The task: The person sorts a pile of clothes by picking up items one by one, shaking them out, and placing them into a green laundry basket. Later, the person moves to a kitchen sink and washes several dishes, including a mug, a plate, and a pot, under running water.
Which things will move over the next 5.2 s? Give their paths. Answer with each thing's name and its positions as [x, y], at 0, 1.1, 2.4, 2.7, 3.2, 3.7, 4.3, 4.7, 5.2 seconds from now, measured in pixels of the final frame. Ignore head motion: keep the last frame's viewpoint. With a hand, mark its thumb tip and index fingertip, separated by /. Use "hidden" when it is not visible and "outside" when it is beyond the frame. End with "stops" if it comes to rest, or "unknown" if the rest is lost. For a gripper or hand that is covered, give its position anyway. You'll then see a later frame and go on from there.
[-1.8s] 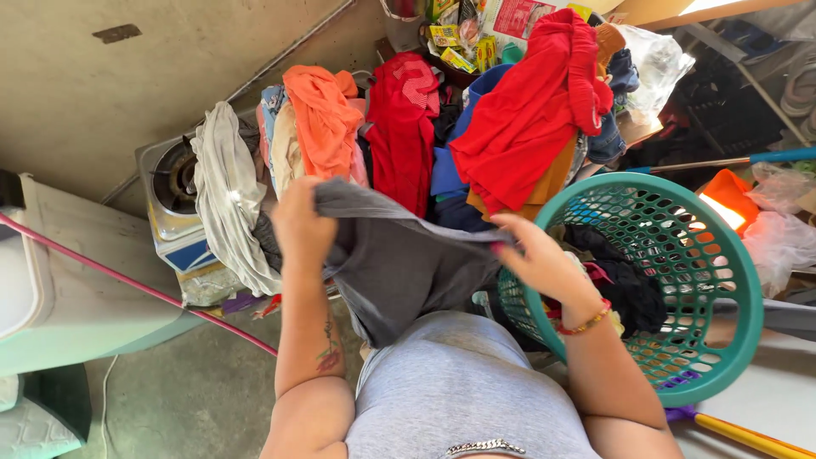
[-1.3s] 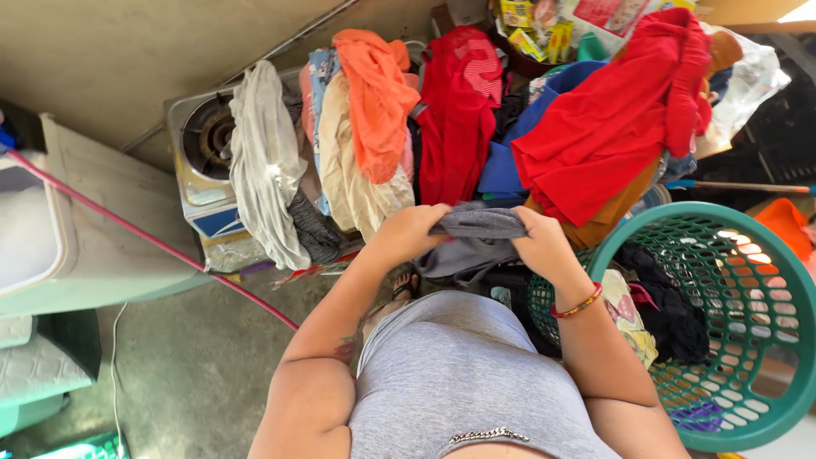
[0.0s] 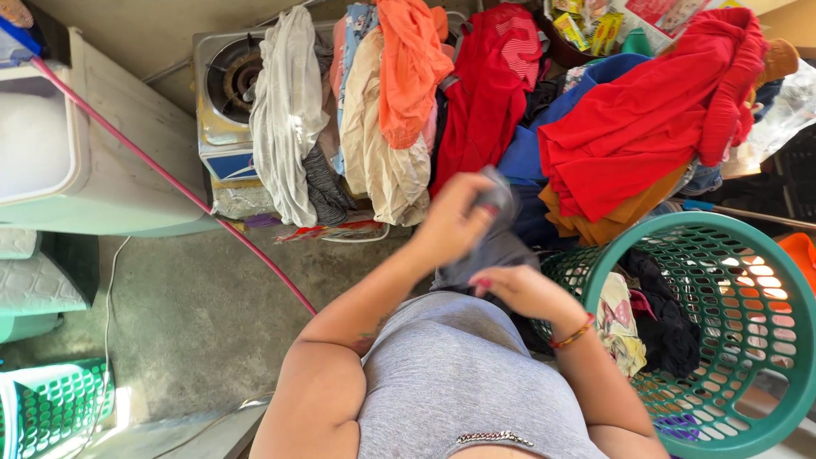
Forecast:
dark gray garment: [487, 236] [462, 201] [247, 195] [248, 201] [289, 99] [290, 116] stops
cream strawberry-print garment: [618, 325] [618, 325] [618, 325] [618, 325] [618, 325] [618, 325] [618, 325] [610, 308] [718, 378]
left hand: [489, 211]/[490, 191] [400, 137]/[415, 128] [158, 140]/[141, 119] [135, 136]/[109, 114] outside [339, 71]/[333, 47] [592, 260]/[624, 250] [607, 264]/[629, 259] [657, 341]/[684, 344]
right hand: [493, 278]/[487, 275] [550, 223]/[548, 220] [358, 235]/[342, 216] [368, 227]/[352, 202] [357, 237]/[336, 219] [470, 225]/[467, 204] [612, 310]/[625, 298] [621, 321]/[623, 321] [730, 398]/[728, 404]

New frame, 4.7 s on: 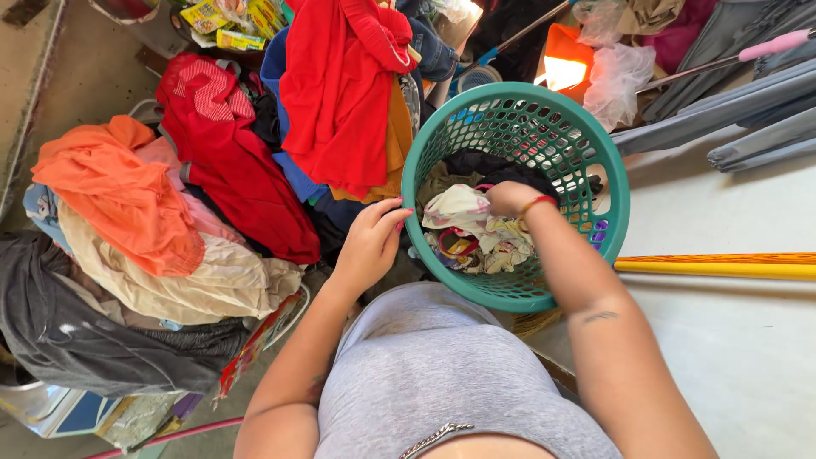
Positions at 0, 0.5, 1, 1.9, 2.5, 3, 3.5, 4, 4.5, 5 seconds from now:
cream strawberry-print garment: [469, 219] [516, 262] [405, 259] [372, 336] [176, 438] [157, 415] [137, 448] [130, 455] [93, 446] [255, 329]
left hand: [398, 228]/[406, 212] [487, 243]/[502, 229] [316, 220]/[331, 217] [278, 342]/[282, 335] outside/[73, 452] [138, 425]/[133, 416] [170, 440]/[160, 412] outside outside [242, 382]/[254, 363]
right hand: [493, 213]/[495, 209] [555, 244]/[557, 249] [465, 253]/[454, 253] [369, 334]/[360, 313] [286, 304]/[284, 291] [268, 319]/[268, 304] [258, 366]/[243, 357] [301, 346]/[312, 330] [249, 300]/[246, 297] [363, 305]/[365, 303]

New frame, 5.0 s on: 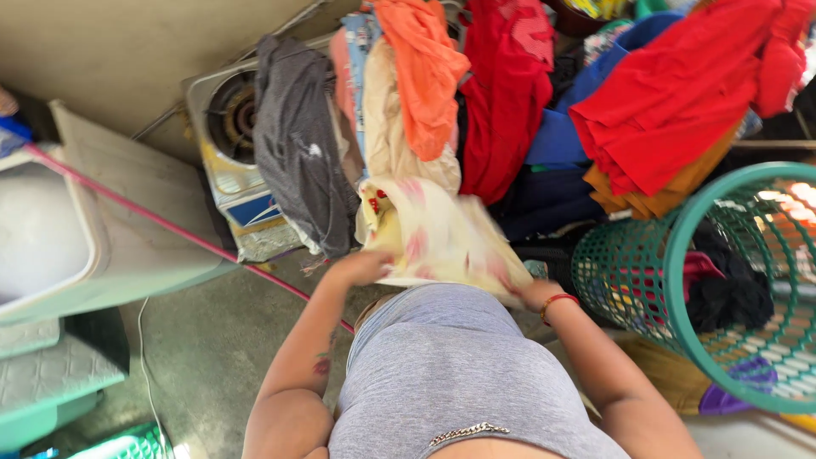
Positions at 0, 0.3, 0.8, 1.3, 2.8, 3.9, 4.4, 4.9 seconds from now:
cream strawberry-print garment: [436, 240] [490, 256] [471, 275] [452, 190] [398, 103] stops
large black garment: [733, 291] [733, 291] [733, 291] [733, 291] [734, 296] [529, 180] [485, 251] [556, 259]
left hand: [384, 274]/[397, 265] [426, 225]/[436, 218] [419, 250]/[425, 250] [432, 176]/[440, 135] [658, 312]/[677, 295] [504, 114]/[502, 59] [470, 205]/[466, 172] [474, 260]/[474, 243]
right hand: [516, 283]/[515, 282] [601, 243]/[593, 232] [559, 302]/[547, 294] [539, 213]/[549, 171] [757, 279]/[751, 272] [638, 246]/[638, 213] [525, 266]/[515, 244] [636, 239]/[633, 225]

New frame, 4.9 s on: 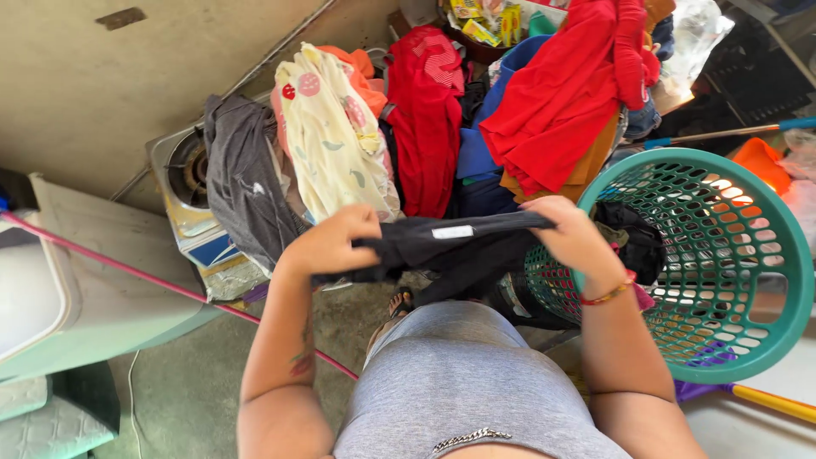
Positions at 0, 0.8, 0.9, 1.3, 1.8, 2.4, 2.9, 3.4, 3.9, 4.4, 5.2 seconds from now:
large black garment: [453, 252] [448, 162] [438, 134] [422, 123] stops
pink bra: [640, 296] [640, 296] [640, 296] [640, 296] [718, 277] outside outside outside outside stops
left hand: [375, 261]/[376, 247] [425, 75]/[415, 45] [432, 23]/outside [501, 137]/[486, 102] [619, 274]/[632, 265] [599, 351]/[606, 331] outside outside outside outside [591, 248]/[616, 225]
right hand: [526, 227]/[521, 214] [510, 203]/[512, 166] [542, 230]/[537, 205] [608, 307]/[631, 264] [753, 311]/[757, 313] outside outside outside outside outside [631, 310]/[640, 296]

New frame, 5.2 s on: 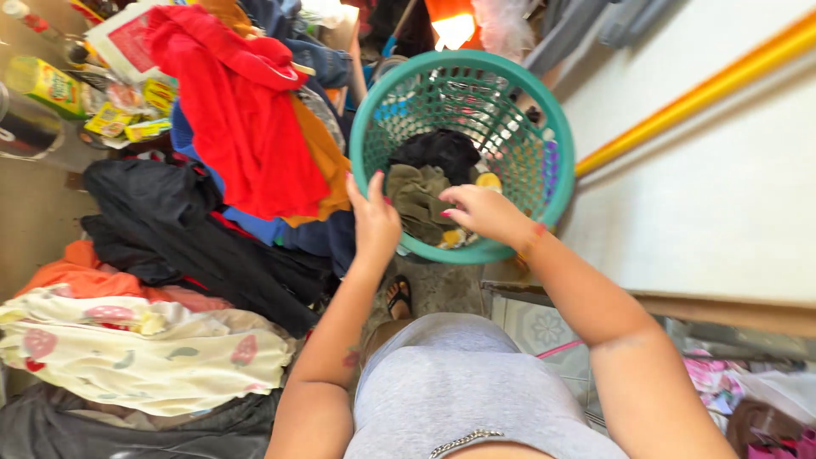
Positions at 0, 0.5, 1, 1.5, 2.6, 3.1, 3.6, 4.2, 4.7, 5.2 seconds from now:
olive green pants: [418, 200] [428, 200] [464, 117] [340, 198] [235, 220] [249, 96] [254, 121] stops
small black underwear: [437, 150] [437, 150] [437, 150] [437, 150] [437, 150] [437, 150] [443, 157] [442, 124] [392, 163] [398, 158]
cream cartoon-print shirt: [469, 210] [469, 210] [469, 210] [469, 210] [469, 210] [469, 210] [469, 210] [469, 210] [469, 210] [457, 179]
left hand: [384, 204]/[377, 174] [390, 203]/[379, 177] [452, 190]/[414, 149] [242, 175]/[241, 171] [83, 240]/[69, 212] [310, 130]/[257, 90] [315, 168]/[280, 136] [426, 128]/[419, 89] [386, 186]/[387, 157] [405, 188]/[406, 146]
right hand: [450, 215]/[446, 198] [439, 193]/[444, 189] [531, 57]/[498, 51] [401, 227]/[374, 151] [256, 63]/[220, 79] [453, 147]/[458, 148] [421, 161]/[412, 151] [470, 99]/[463, 94] [437, 137]/[425, 145] [476, 143]/[470, 135]

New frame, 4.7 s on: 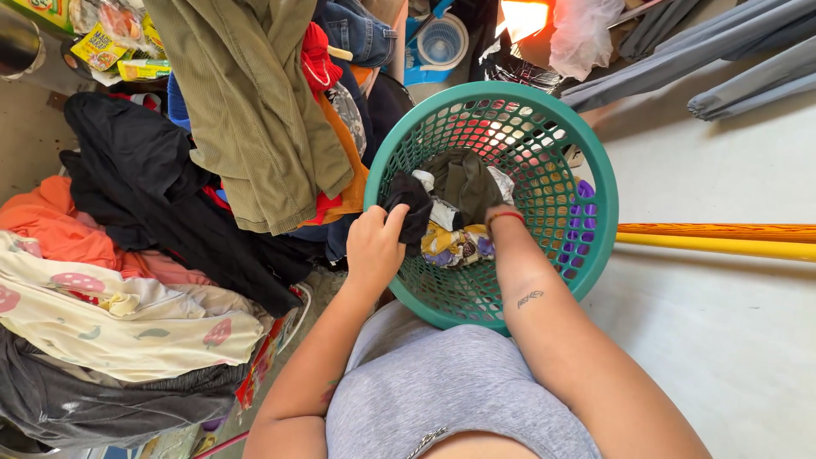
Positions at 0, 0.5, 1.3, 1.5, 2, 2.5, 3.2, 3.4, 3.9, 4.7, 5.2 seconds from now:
small black underwear: [408, 207] [417, 201] [367, 351] [353, 393] outside outside [223, 396] [291, 364] [440, 383] outside outside
cream cartoon-print shirt: [456, 245] [475, 221] [414, 281] [384, 292] [334, 350] [277, 321] [197, 250] stops
left hand: [395, 231]/[404, 203] [415, 240]/[429, 200] [334, 351]/[358, 329] [299, 438]/[319, 397] outside outside outside outside outside [484, 336]/[495, 326] [441, 206]/[443, 198]
right hand: [466, 166]/[451, 167] [508, 204]/[504, 189] outside outside [318, 422]/[320, 410] outside/[77, 442] [192, 416]/[172, 396] outside/[236, 450] outside [529, 419]/[531, 403] [529, 312]/[525, 293]

